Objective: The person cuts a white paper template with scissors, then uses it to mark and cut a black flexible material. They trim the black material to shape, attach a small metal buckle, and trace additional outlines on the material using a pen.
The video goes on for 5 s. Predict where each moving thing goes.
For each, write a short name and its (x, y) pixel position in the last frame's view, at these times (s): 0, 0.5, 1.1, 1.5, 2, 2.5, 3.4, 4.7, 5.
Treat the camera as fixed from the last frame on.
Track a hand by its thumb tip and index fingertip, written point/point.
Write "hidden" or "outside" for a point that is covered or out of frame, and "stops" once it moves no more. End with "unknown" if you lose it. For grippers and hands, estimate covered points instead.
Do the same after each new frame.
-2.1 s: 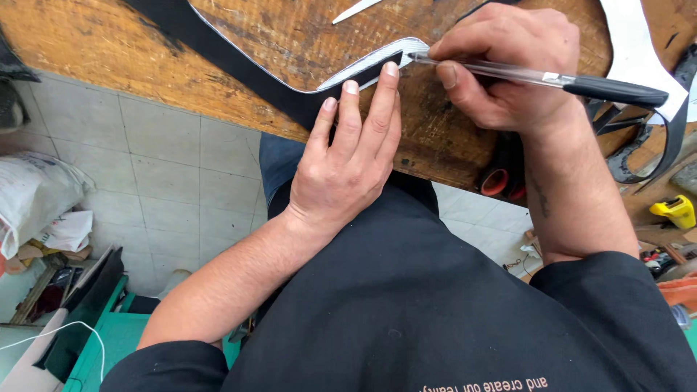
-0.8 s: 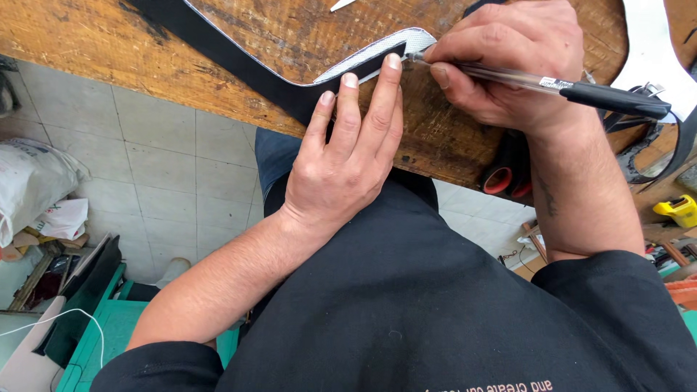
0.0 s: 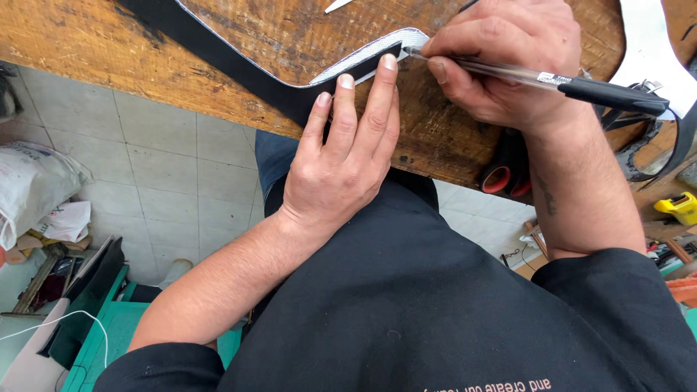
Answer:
clear ballpoint pen with black cap: (539, 78) (538, 76) (557, 65) (503, 116) (440, 119) (433, 128) (426, 162) hidden hidden
black branched leather strap piece: (243, 70) (241, 69) (239, 68) (226, 63) (216, 62) (192, 48) (299, 119) (312, 121) (312, 118)
white curved strip with traced outline: (372, 47) (372, 47) (372, 47) (372, 47) (377, 45) (400, 47) (387, 72) (389, 90) (386, 81)
left hand: (380, 123)/(392, 79) (379, 123)/(392, 79) (381, 122)/(392, 80) (384, 130)/(392, 86) (388, 134)/(398, 84) (381, 124)/(394, 92) (347, 118)/(371, 105) (361, 119)/(378, 99) (366, 112)/(374, 93)
right hand: (430, 54)/(431, 49) (430, 53)/(431, 48) (444, 49)/(439, 43) (456, 65)/(434, 57) (439, 87)/(407, 64) (442, 102)/(409, 71) (400, 101)/(382, 105) unknown

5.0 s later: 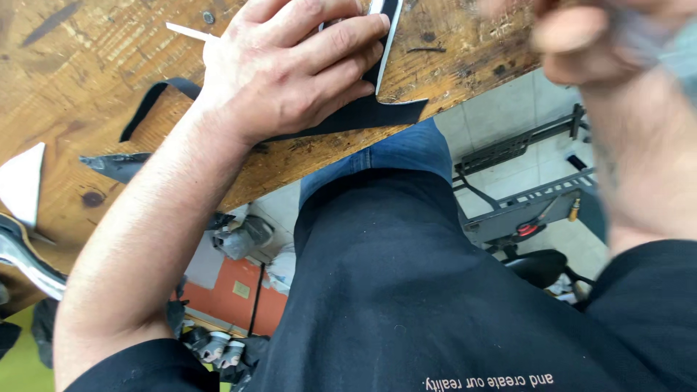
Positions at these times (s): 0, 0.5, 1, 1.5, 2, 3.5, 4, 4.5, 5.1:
clear ballpoint pen with black cap: hidden (531, 78) (514, 86) (508, 86) (501, 101) (487, 113) (485, 117) (478, 120) (477, 124)
left hand: (387, 72)/(383, 50) (365, 58)/(360, 62) (346, 57)/(360, 66) (343, 59)/(356, 70) (342, 61)/(360, 70) (345, 59)/(366, 66) (345, 58)/(370, 60) (352, 63)/(371, 61) (350, 63)/(371, 59)

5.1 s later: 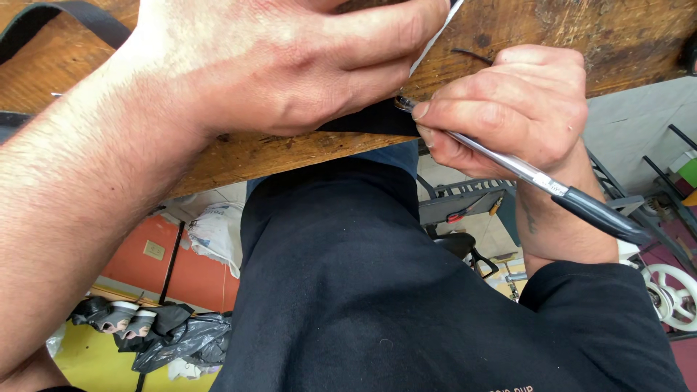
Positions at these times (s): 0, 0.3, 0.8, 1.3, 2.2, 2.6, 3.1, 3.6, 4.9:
clear ballpoint pen with black cap: (526, 171) (594, 133) (577, 137) (585, 135) (597, 120) (602, 109) (602, 110) (614, 113) outside
black branched leather strap piece: (368, 121) (373, 122) (372, 128) (372, 130) (364, 125) (363, 122) (362, 122) (363, 123) (210, 76)
left hand: (384, 49)/(409, 49) (374, 42)/(405, 48) (412, 50)/(429, 27) (416, 53)/(432, 23) (424, 37)/(444, 20) (425, 31)/(444, 18) (425, 34)/(443, 18) (425, 39)/(439, 28) (186, 129)/(192, 135)
right hand: (425, 128)/(419, 111) (469, 93)/(474, 78) (462, 75)/(469, 61) (464, 70)/(471, 54) (475, 42)/(480, 27) (481, 32)/(483, 17) (487, 26)/(494, 11) (497, 23)/(502, 10) outside

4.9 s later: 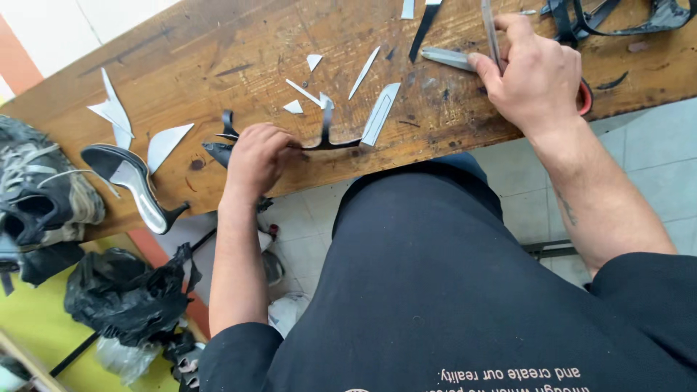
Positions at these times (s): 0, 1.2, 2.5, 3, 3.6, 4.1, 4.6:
clear ballpoint pen with black cap: (490, 30) (483, 16) stops
black branched leather strap piece: (310, 146) (264, 113) stops
white curved strip with traced outline: (380, 114) (394, 121) (324, 122) (293, 116) (253, 134) (218, 127) (212, 125)
scissors with red and black handles: (470, 63) (470, 63) (494, 106) (345, 92) (290, 90) (349, 131) (336, 139)
left hand: (296, 142)/(297, 146) (392, 139)/(375, 121) (325, 135)/(325, 126) (291, 140)/(285, 126) (270, 156)/(267, 147) (236, 148)/(240, 141) (237, 150)/(237, 141)
right hand: (472, 55)/(497, 28) (434, 121)/(429, 106) (528, 140)/(538, 123) (337, 157)/(350, 129) (302, 152)/(318, 130) (361, 169)/(364, 155) (359, 191)/(364, 174)

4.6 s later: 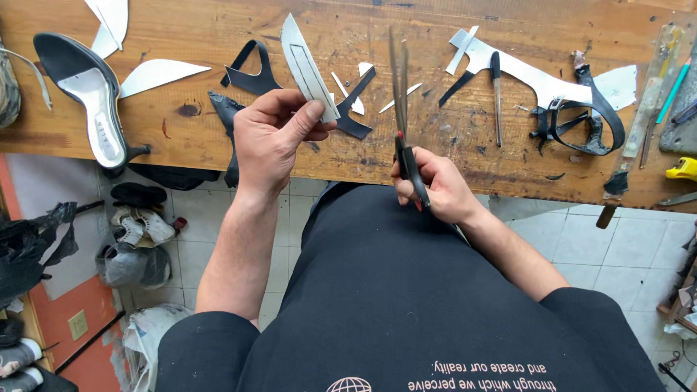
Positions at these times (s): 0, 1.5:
white curved strip with traced outline: (308, 70) (341, 89)
scissors with red and black handles: (402, 133) (386, 158)
left hand: (320, 103)/(315, 96) (356, 121)/(342, 114)
right hand: (391, 188)/(393, 176) (390, 203)/(395, 196)

